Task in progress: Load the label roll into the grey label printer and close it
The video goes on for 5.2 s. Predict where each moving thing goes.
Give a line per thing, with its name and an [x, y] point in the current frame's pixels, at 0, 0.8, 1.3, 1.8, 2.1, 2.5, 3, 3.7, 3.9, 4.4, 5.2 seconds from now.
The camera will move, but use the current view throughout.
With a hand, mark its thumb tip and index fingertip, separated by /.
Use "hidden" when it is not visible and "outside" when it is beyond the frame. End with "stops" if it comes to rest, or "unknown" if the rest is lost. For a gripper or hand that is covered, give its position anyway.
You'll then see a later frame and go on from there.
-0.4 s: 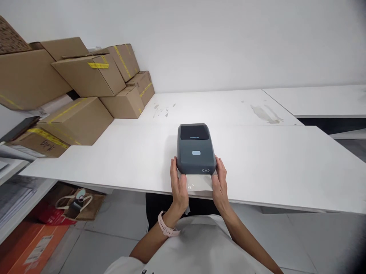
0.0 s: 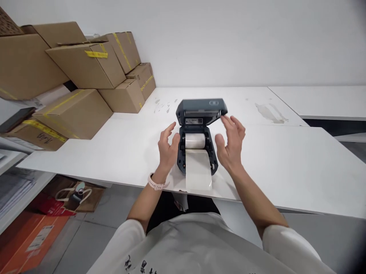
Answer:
grey label printer with hinged lid: [198, 126] [196, 121] [196, 124] [196, 122] [196, 121] [195, 123] [193, 131] [197, 145] [198, 146] [196, 145] [197, 127]
white label roll: [195, 141] [193, 140] [237, 140] [215, 130] [193, 140] stops
left hand: [178, 133]/[176, 123] [182, 146]/[182, 136] [183, 146]/[181, 136] [183, 146]/[182, 136] [182, 146]/[181, 136] [182, 146]/[181, 136] [170, 139]/[169, 133] [183, 164]/[177, 155] [193, 181]/[190, 189] [173, 171]/[178, 173] [181, 141]/[175, 128]
right hand: [216, 135]/[219, 117] [194, 149]/[188, 134] [230, 145]/[237, 130] [205, 142]/[203, 123] [193, 148]/[189, 135] [208, 102]/[208, 97] [229, 113]/[210, 115] [207, 158]/[215, 141] [209, 158]/[215, 141] [201, 160]/[197, 155] [214, 128]/[229, 105]

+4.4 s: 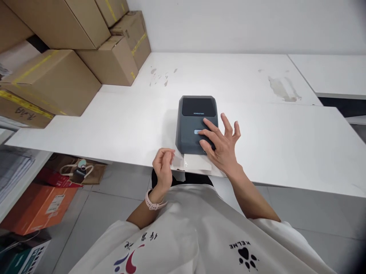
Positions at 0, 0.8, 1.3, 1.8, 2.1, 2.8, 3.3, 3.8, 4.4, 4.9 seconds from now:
grey label printer with hinged lid: [197, 125] [199, 103] [199, 93] [198, 98] [198, 99] [198, 91] [197, 92] [194, 96] [197, 127] [198, 127]
white label roll: [195, 121] [195, 121] [195, 121] [218, 115] [242, 119] [195, 113] [195, 121] stops
left hand: [171, 153]/[176, 154] [180, 120]/[173, 105] [180, 127]/[180, 115] [180, 126]/[180, 115] [181, 126]/[180, 115] [181, 127]/[180, 115] [181, 127]/[181, 116] [175, 117]/[176, 113] [188, 131]/[182, 118] [189, 160]/[185, 168]
right hand: [201, 141]/[197, 136] [221, 104]/[243, 73] [194, 101]/[194, 88] [210, 126]/[209, 98] [233, 123]/[244, 108] [192, 123]/[190, 102] [195, 101]/[192, 97] [261, 32]/[223, 50] [206, 135]/[220, 117] [208, 135]/[219, 117]

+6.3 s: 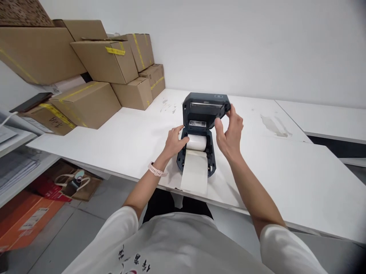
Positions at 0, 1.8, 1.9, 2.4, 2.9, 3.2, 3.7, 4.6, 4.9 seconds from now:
grey label printer with hinged lid: [199, 124] [199, 122] [198, 118] [194, 123] [190, 128] [198, 145] [197, 150] stops
white label roll: [196, 142] [228, 132] [204, 134] [196, 143] stops
left hand: [185, 138]/[184, 127] [184, 146]/[184, 133] [185, 145]/[184, 133] [184, 147]/[183, 133] [170, 131]/[170, 125] [199, 138]/[196, 124] [183, 168]/[180, 166] [181, 164]/[179, 150] [179, 163]/[178, 149]
right hand: [216, 122]/[228, 104] [209, 143]/[210, 131] [200, 144]/[202, 125] [194, 132]/[192, 129] [197, 138]/[195, 132] [209, 157]/[204, 138] [207, 162]/[203, 144] [211, 173]/[218, 157] [211, 174]/[217, 155]

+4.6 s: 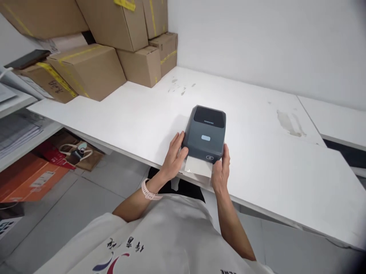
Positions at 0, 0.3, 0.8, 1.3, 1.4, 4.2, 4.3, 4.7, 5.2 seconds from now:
grey label printer with hinged lid: [205, 134] [205, 132] [212, 105] [214, 99] [214, 104] [206, 130] stops
left hand: [187, 145]/[186, 131] [185, 144]/[186, 129] [192, 124]/[189, 114] [190, 127]/[192, 120] [190, 128]/[192, 120] [195, 130]/[188, 119] unknown
right hand: [217, 158]/[227, 143] [217, 158]/[227, 140] [235, 88]/[257, 68] [200, 117]/[202, 106] [194, 131]/[194, 114] [217, 138]/[233, 121] unknown

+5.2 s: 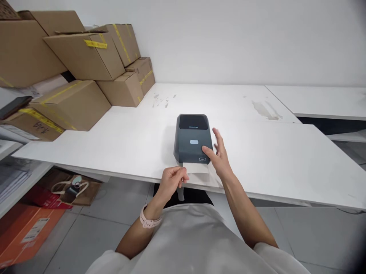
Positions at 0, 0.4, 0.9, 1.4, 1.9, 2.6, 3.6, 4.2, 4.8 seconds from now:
grey label printer with hinged lid: [193, 139] [193, 139] [196, 132] [194, 112] [195, 113] [194, 114] [193, 113] [191, 114] [194, 135]
white label roll: hidden hidden hidden [192, 132] [189, 132] [233, 135] [189, 133] stops
left hand: [187, 166]/[185, 179] [178, 150]/[174, 139] [178, 143]/[175, 129] [183, 136]/[179, 125] [178, 137]/[180, 126] [179, 137]/[180, 125] [179, 137]/[180, 126] [168, 122]/[171, 122] [186, 144]/[174, 129]
right hand: [202, 145]/[210, 129] [190, 154]/[189, 143] [213, 148]/[216, 128] [203, 83]/[212, 65] [185, 139]/[183, 129] [224, 143]/[228, 126] [186, 135]/[186, 128] [220, 93]/[207, 92] [200, 146]/[217, 127]

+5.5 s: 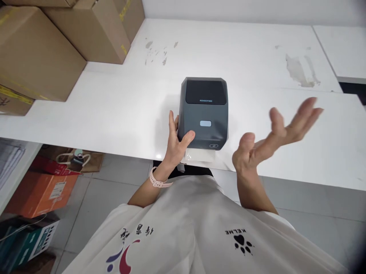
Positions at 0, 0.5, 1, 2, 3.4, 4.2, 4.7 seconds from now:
grey label printer with hinged lid: [204, 113] [203, 116] [204, 115] [206, 74] [204, 78] stops
left hand: [193, 130]/[171, 109] [197, 155]/[194, 169] [176, 141]/[175, 125] [183, 116]/[183, 97] [183, 115]/[184, 97] [182, 116]/[183, 97] [182, 112]/[181, 98]
right hand: [243, 136]/[266, 108] [204, 138]/[200, 126] [229, 146]/[232, 121] [196, 94]/[197, 77] unknown

